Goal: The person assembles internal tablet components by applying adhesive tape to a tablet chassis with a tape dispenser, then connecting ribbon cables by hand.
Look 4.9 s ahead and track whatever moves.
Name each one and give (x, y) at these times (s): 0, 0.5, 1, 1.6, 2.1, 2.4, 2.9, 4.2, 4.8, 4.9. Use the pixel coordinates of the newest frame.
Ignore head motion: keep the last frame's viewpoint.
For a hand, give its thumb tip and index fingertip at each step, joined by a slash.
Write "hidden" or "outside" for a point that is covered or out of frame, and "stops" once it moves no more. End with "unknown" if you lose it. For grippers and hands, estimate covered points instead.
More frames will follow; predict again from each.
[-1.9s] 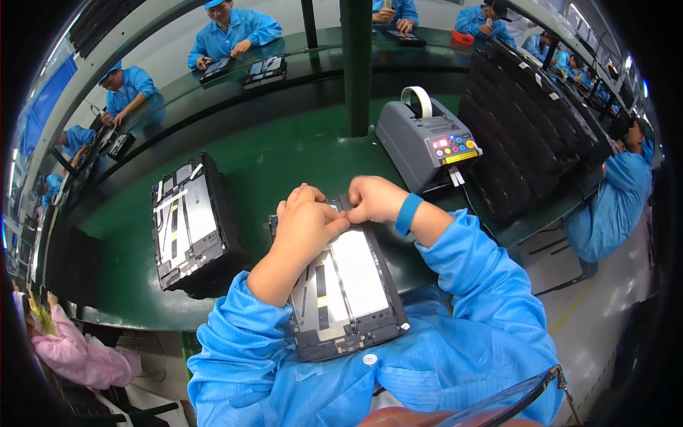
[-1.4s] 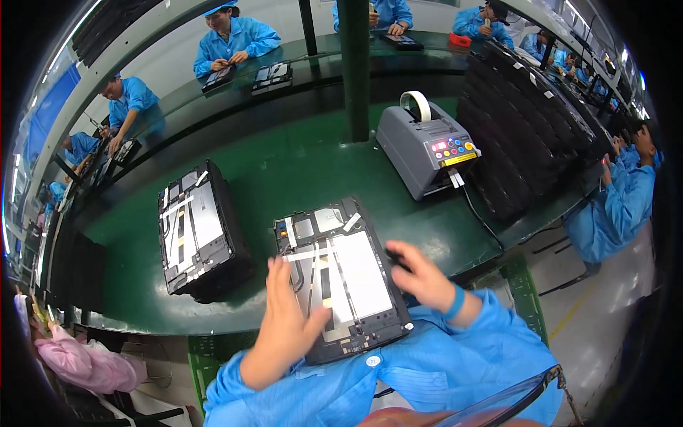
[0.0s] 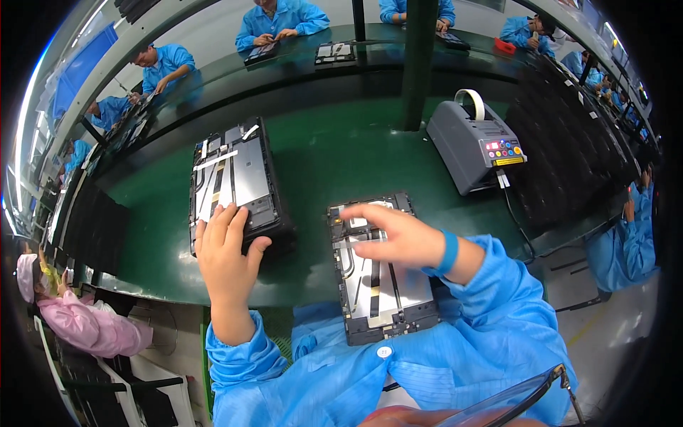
strip of white tape: (501, 179) (510, 194) (488, 191) (376, 286) (323, 213) (311, 216) (331, 206) (338, 232) (343, 229) (344, 229)
strip of white tape: (506, 179) (506, 179) (490, 188) (390, 251) (331, 208) (315, 208) (335, 196) (335, 217) (341, 210) (341, 210)
left hand: (266, 240)/(241, 211) (261, 238)/(245, 217) (368, 300)/(366, 286) (369, 293)/(366, 288) (338, 256)/(334, 241) (338, 257)/(336, 242) (341, 256)/(338, 236) stops
right hand: (356, 252)/(342, 216) (505, 200)/(515, 195) (482, 198)/(479, 207) (383, 283)/(384, 275) (352, 243)/(344, 217) (343, 226)/(328, 210) (349, 223)/(347, 201) (343, 228)/(347, 223) (348, 217)/(353, 214) (349, 216)/(353, 213)

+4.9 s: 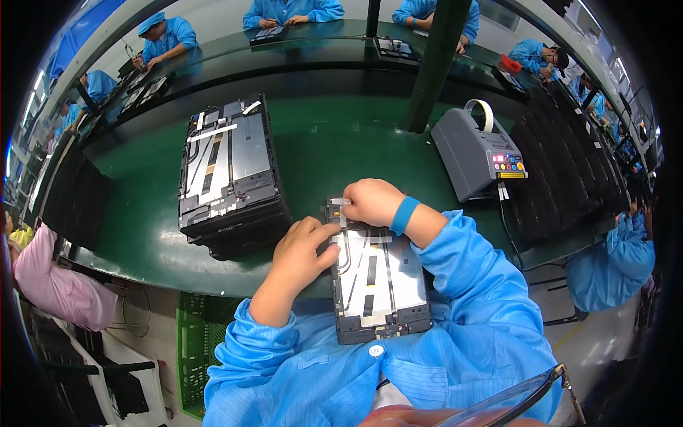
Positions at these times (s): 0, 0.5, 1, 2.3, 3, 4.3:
strip of white tape: (340, 202) (335, 208) hidden (408, 190) (399, 184) (394, 219)
left hand: (335, 250)/(337, 230) (332, 249)/(336, 227) (336, 255)/(339, 233) (390, 238)/(398, 222) (388, 238)/(395, 218) (383, 231)/(387, 209)
right hand: (345, 209)/(349, 207) (357, 218)/(343, 213) (364, 231)/(360, 224) (410, 210)/(415, 198) (399, 215)/(401, 197) (400, 214)/(414, 202)

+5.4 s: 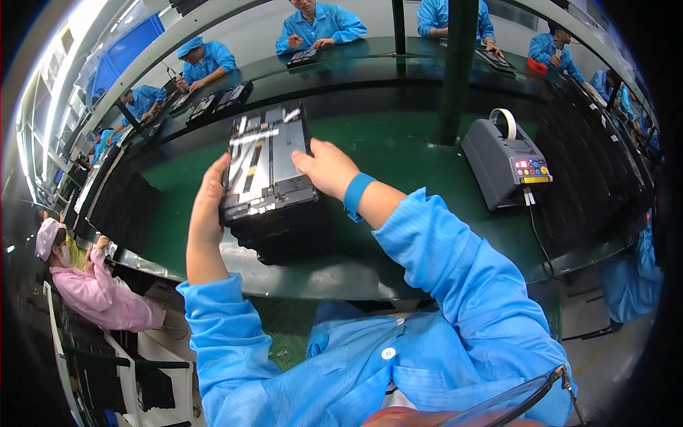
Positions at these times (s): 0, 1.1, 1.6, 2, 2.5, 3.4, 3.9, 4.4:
tablet chassis: hidden (615, 139) (609, 136) (612, 137) (605, 132) (446, 213) (441, 212) (452, 209)
stack of tablet chassis: (592, 133) (592, 133) (596, 160) (600, 161) (595, 167) (439, 230) (439, 224) (450, 221)
left hand: (214, 176)/(231, 157) (572, 220)/(561, 196) (576, 155)/(543, 164) (580, 152)/(547, 157) (534, 133)/(547, 144) (367, 246)/(380, 240) (362, 154)/(376, 143) (370, 199)/(387, 181)
right hand: (294, 155)/(308, 158) (632, 227)/(618, 218) (630, 194)/(606, 184) (635, 197)/(613, 178) (631, 208)/(605, 181) (505, 271)/(469, 253) (472, 182)/(467, 162) (496, 206)/(479, 184)

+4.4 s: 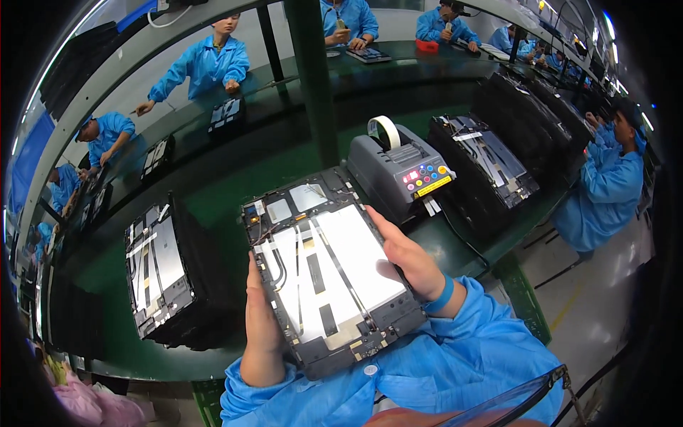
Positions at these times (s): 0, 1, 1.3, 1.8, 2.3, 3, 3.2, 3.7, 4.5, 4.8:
tablet chassis: (326, 267) (321, 284) (308, 285) (313, 286) (316, 287) (312, 292) (312, 292) (312, 292) (318, 293) (319, 296)
stack of tablet chassis: (329, 278) (323, 295) (318, 308) (317, 301) (318, 297) (314, 303) stops
strip of white tape: hidden hidden hidden (428, 207) (428, 207) (396, 246) (302, 338) (246, 255) (222, 242) (222, 235)
strip of white tape: hidden hidden hidden (435, 205) (435, 205) (402, 241) (316, 339) (264, 245) (218, 228) (220, 218)
left hand: (240, 282)/(262, 245) (244, 318)/(275, 276) (222, 342)/(259, 275) (230, 309)/(272, 276) (226, 322)/(256, 281) (244, 353)/(236, 321) (309, 339)/(299, 330) (259, 293)/(249, 278) (254, 284)/(246, 266) (254, 282)/(249, 261)
right hand: (383, 238)/(364, 211) (394, 269)/(367, 237) (368, 276)/(363, 234) (378, 244)/(351, 231) (417, 238)/(408, 221) (403, 255)/(404, 254) (329, 340)/(326, 329) (283, 268)/(281, 252) (252, 239)/(237, 230) (257, 240)/(247, 224)

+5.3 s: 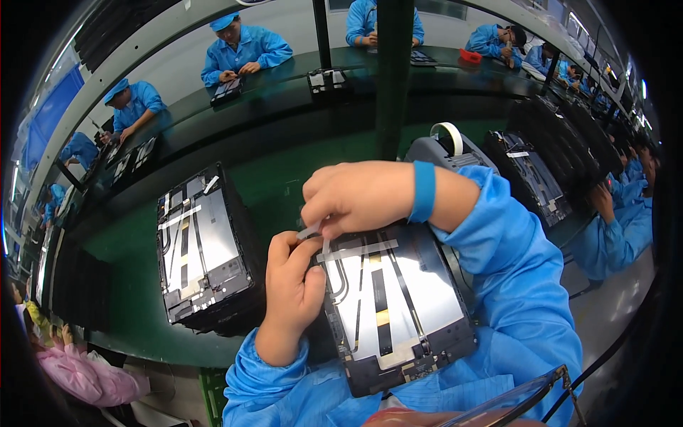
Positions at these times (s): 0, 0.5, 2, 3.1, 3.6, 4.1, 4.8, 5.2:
strip of white tape: (326, 246) (319, 243) (329, 224) hidden hidden hidden hidden hidden
strip of white tape: (309, 231) (310, 214) (355, 299) (379, 166) (392, 213) stops
left hand: (319, 271)/(316, 242) (318, 273)/(316, 244) (361, 305)/(346, 288) (387, 232)/(392, 215) (380, 228)/(385, 216) (381, 219)/(384, 212) (380, 215)/(381, 206) (370, 219)/(390, 219)
right hand: (325, 239)/(324, 229) (321, 232)/(323, 224) (371, 311)/(360, 289) (393, 202)/(389, 173) (402, 206)/(404, 202) (395, 208)/(400, 207) (394, 213)/(403, 210) (394, 215)/(407, 207)

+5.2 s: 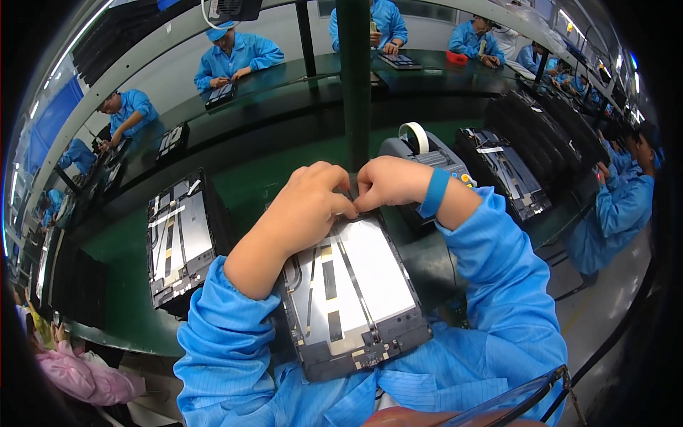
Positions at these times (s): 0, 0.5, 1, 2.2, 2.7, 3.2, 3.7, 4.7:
tablet chassis: (347, 280) (340, 275) (170, 214) (177, 231) stops
grey tape dispenser: (424, 160) (424, 160) (424, 160) (424, 160) (422, 177) (421, 183) (409, 190) (409, 190)
strip of white tape: hidden (282, 222) (131, 164) hidden hidden hidden hidden hidden
strip of white tape: (357, 211) (360, 207) (199, 125) (193, 177) stops
left hand: (334, 214)/(352, 214) (313, 375)/(275, 281) (108, 277)/(134, 221) (182, 265)/(147, 241) (276, 323)/(264, 302) (273, 321)/(262, 305) (266, 317)/(257, 307) (269, 315)/(260, 307)
right hand: (359, 210)/(372, 203) (417, 312)/(407, 246) (217, 245)/(222, 175) (484, 228)/(480, 227) (484, 185)/(464, 182) (469, 170)/(442, 172) (502, 206)/(497, 202) (557, 199)/(541, 198)

